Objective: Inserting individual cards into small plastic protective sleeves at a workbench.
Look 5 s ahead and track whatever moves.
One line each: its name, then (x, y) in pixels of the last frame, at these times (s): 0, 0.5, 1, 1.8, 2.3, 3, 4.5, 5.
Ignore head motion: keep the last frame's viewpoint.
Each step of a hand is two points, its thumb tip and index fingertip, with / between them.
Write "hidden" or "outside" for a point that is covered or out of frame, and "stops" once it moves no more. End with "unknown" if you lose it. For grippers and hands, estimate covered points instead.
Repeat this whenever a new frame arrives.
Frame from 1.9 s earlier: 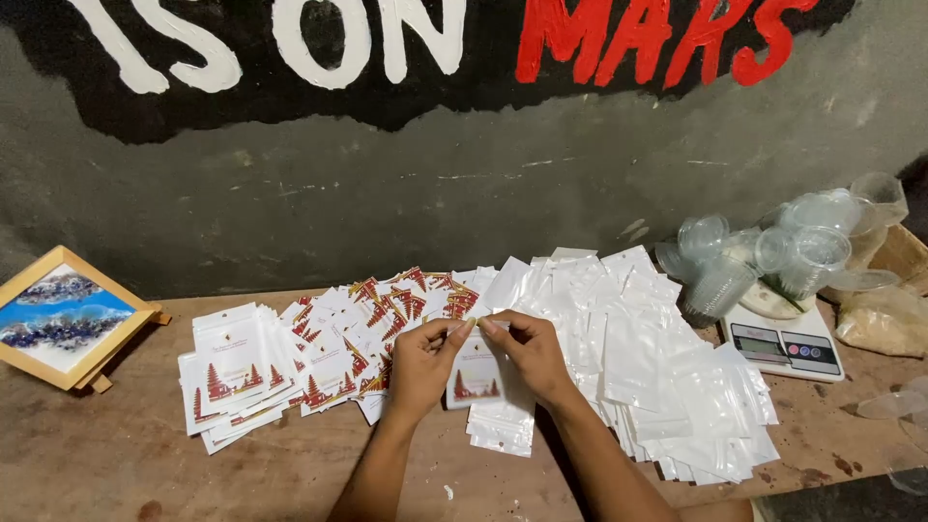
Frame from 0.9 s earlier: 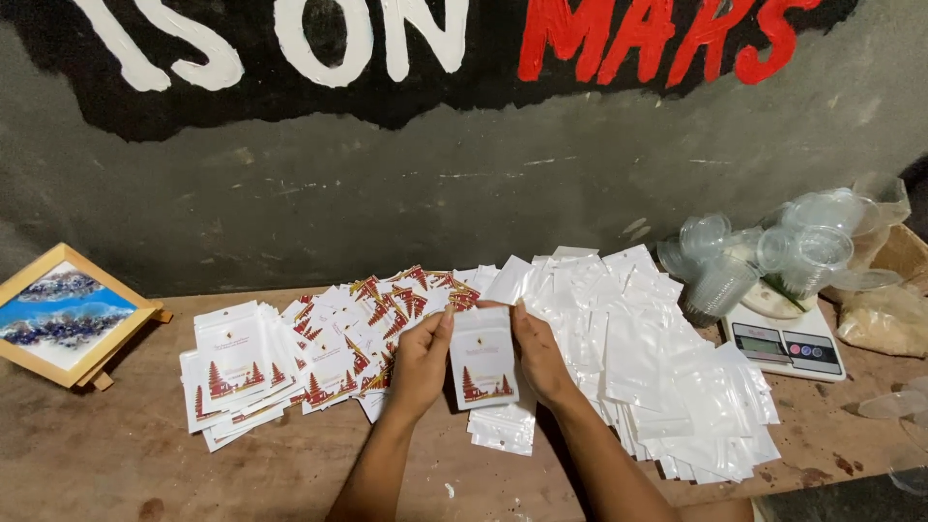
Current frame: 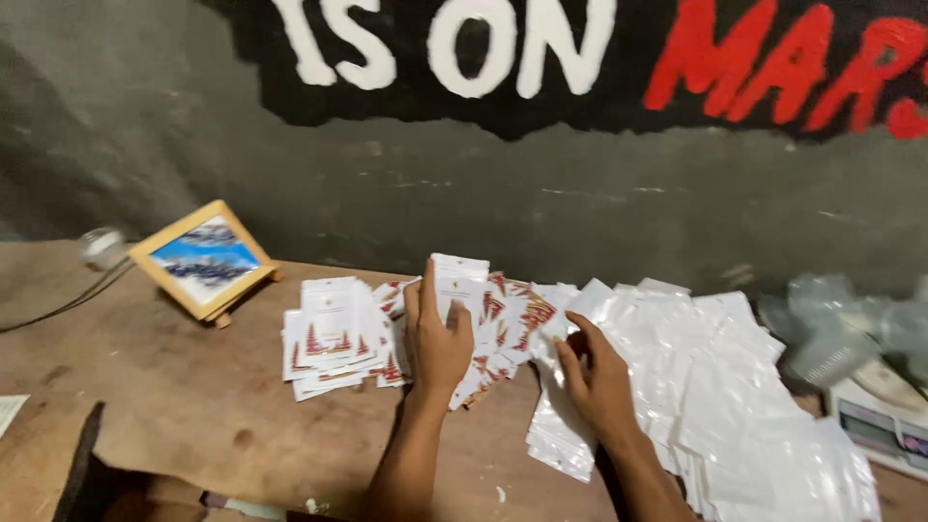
temple-print card in plastic sleeve: (460, 290) (346, 299) (331, 317) stops
white plastic zip sleeve: hidden hidden hidden (562, 353) (604, 328) (549, 313) (527, 335) (528, 348)
left hand: (453, 307)/(430, 260) (368, 307)/(304, 277) (402, 295)/(376, 266) (534, 342)/(546, 321) (558, 365)/(538, 311) (538, 339)/(526, 306) (558, 377)/(558, 313) (542, 368)/(544, 322)
right hand: (560, 345)/(566, 316) (546, 351)/(549, 322) (549, 351)/(546, 343) (557, 374)/(562, 347) (649, 329)/(643, 311) (566, 346)/(591, 309) (553, 350)/(556, 350) (540, 358)/(539, 346)

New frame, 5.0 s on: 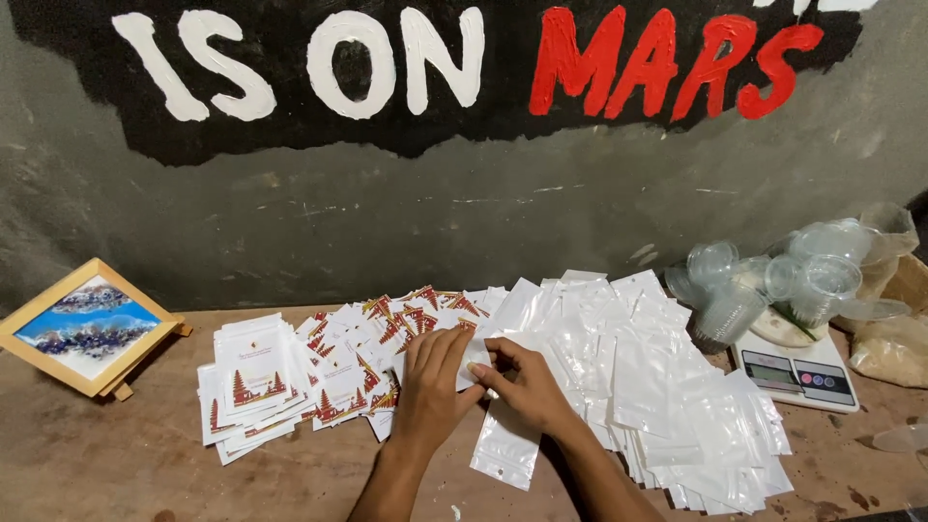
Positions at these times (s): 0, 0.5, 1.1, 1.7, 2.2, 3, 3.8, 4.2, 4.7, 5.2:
white plastic zip sleeve: (461, 360) (460, 359) (415, 335) (420, 336) (434, 340) (440, 343) (445, 346) stops
card with red temple print: hidden hidden hidden hidden (474, 363) (495, 358) (499, 341) (491, 348) (479, 351) (474, 351)
left hand: (478, 377)/(471, 331) (477, 377)/(472, 327) (435, 338)/(418, 309) (442, 341)/(421, 309) (457, 350)/(438, 311) (464, 358)/(448, 315) (468, 367)/(455, 319) (479, 372)/(462, 322) (471, 374)/(467, 329) (475, 382)/(468, 329)
right hand: (474, 368)/(472, 355) (482, 357)/(470, 350) (461, 378)/(447, 350) (499, 374)/(488, 352) (476, 373)/(475, 357) (500, 378)/(505, 362) (496, 355)/(503, 325) (489, 358)/(494, 336) (483, 368)/(483, 341) (483, 370)/(483, 344)

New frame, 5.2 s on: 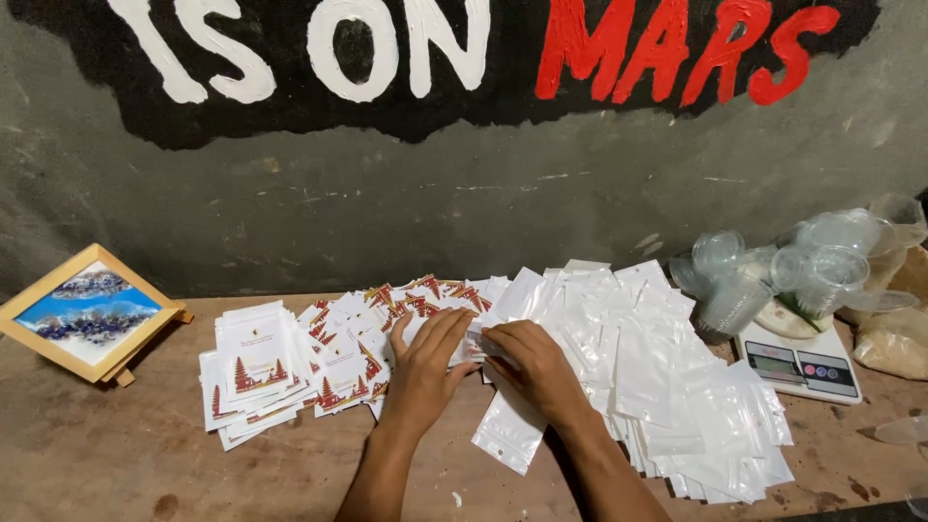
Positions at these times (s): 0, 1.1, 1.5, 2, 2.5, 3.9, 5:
white plastic zip sleeve: (451, 338) (460, 333) (463, 337) (462, 336) (468, 333) (475, 348) (492, 362)
card with red temple print: (477, 339) (472, 335) (468, 338) (462, 337) (467, 335) (470, 349) (487, 363)
left hand: (478, 370)/(471, 316) (472, 359)/(461, 307) (475, 363)/(468, 313) (489, 367)/(460, 299) (475, 364)/(460, 307) (481, 378)/(475, 314) (500, 389)/(498, 332)
right hand: (485, 358)/(486, 332) (505, 333)/(498, 307) (499, 337)/(490, 313) (495, 335)/(486, 332) (497, 338)/(495, 327) (489, 350)/(498, 369) (486, 358)/(497, 356)

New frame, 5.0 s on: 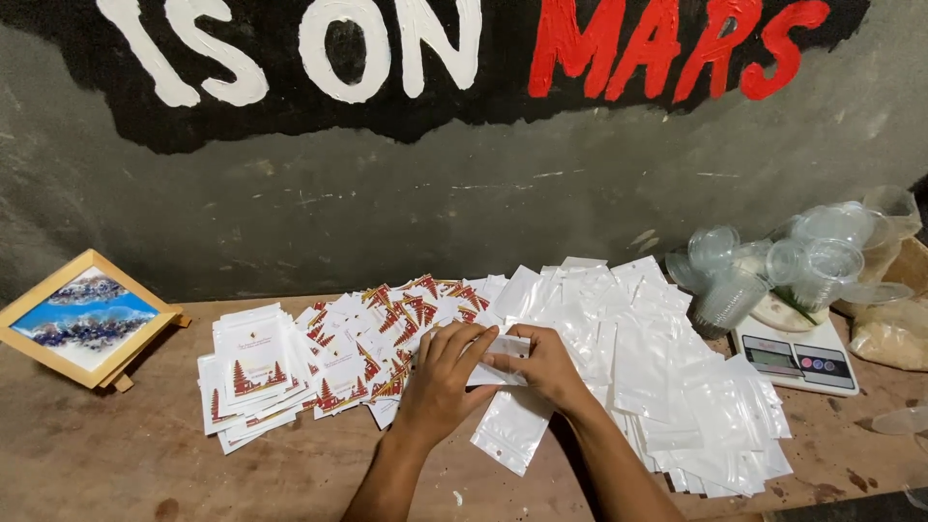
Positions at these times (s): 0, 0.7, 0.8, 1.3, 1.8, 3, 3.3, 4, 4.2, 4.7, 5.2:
white plastic zip sleeve: (489, 361) (467, 316) (473, 322) (486, 356) (484, 384) (481, 387) (480, 388) (479, 335) (464, 331) (340, 310) (254, 335)
card with red temple print: (484, 362) (465, 323) (471, 330) (485, 365) (483, 391) (481, 396) (480, 396) (477, 343) (463, 340) (345, 318) (263, 343)
left hand: (497, 389)/(494, 331) (455, 334)/(430, 288) (462, 336)/(433, 290) (472, 346)/(472, 332) (473, 340)/(469, 342) (461, 333)/(459, 370) (456, 333)/(447, 371) (464, 343)/(452, 302) (448, 350)/(432, 288) (374, 324)/(300, 290) (287, 335)/(221, 306)
right hand: (483, 357)/(494, 356) (485, 345)/(479, 341) (489, 339)/(481, 344) (498, 332)/(490, 324) (484, 339)/(476, 345) (496, 333)/(485, 359) (500, 331)/(479, 353) (507, 323)/(507, 301) (480, 341)/(480, 315) (473, 355)/(472, 315) (470, 359)/(467, 324)

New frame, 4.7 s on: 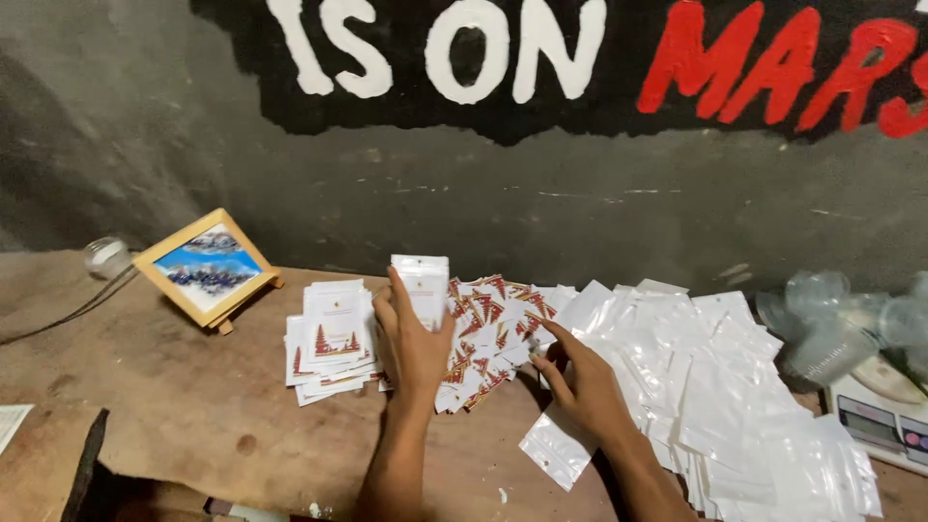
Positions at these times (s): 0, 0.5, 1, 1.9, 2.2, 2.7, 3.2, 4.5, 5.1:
white plastic zip sleeve: (422, 293) (342, 304) (344, 320) stops
card with red temple print: (422, 302) (346, 312) (344, 318) (339, 330) stops
white plastic zip sleeve: (561, 442) (561, 442) (561, 442) (563, 442) (563, 425) (553, 359) (554, 321) (535, 335) (527, 339)
left hand: (445, 313)/(386, 270) (365, 309)/(314, 274) (375, 301)/(329, 277) (576, 425)/(555, 394) (571, 389)/(568, 386) (555, 331)/(555, 322) (518, 313)/(517, 305) (561, 375)/(549, 304) (542, 372)/(555, 317)
right hand: (538, 359)/(541, 320) (534, 363)/(535, 328) (542, 355)/(538, 343) (600, 329)/(603, 323) (599, 328)/(604, 318) (577, 341)/(583, 321) (591, 327)/(622, 302) (562, 349)/(569, 335) (548, 358)/(551, 324)

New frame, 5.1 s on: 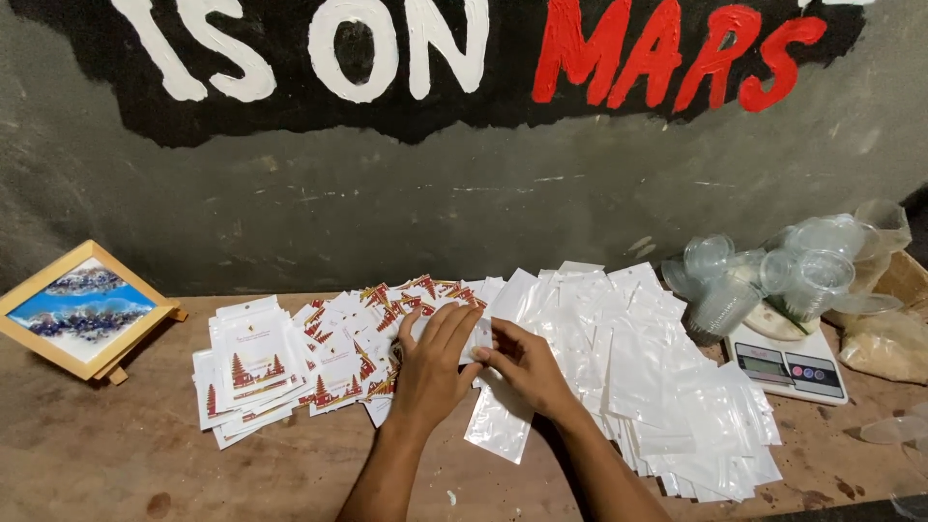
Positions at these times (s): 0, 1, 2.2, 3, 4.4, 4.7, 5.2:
white plastic zip sleeve: (458, 336) (421, 316) (399, 313) (438, 326) (439, 323) (441, 323) (444, 329)
card with red temple print: hidden hidden hidden (480, 348) (495, 331) stops
left hand: (478, 366)/(481, 310) (443, 331)/(426, 292) (428, 323)/(398, 284) (455, 347)/(447, 297) (455, 348)/(442, 296) (455, 349)/(444, 297) (457, 354)/(453, 302)
right hand: (482, 351)/(481, 317) (495, 337)/(484, 323) (485, 353)/(480, 351) (468, 368)/(478, 326) (491, 356)/(508, 300) (486, 358)/(500, 305) (489, 350)/(498, 315)

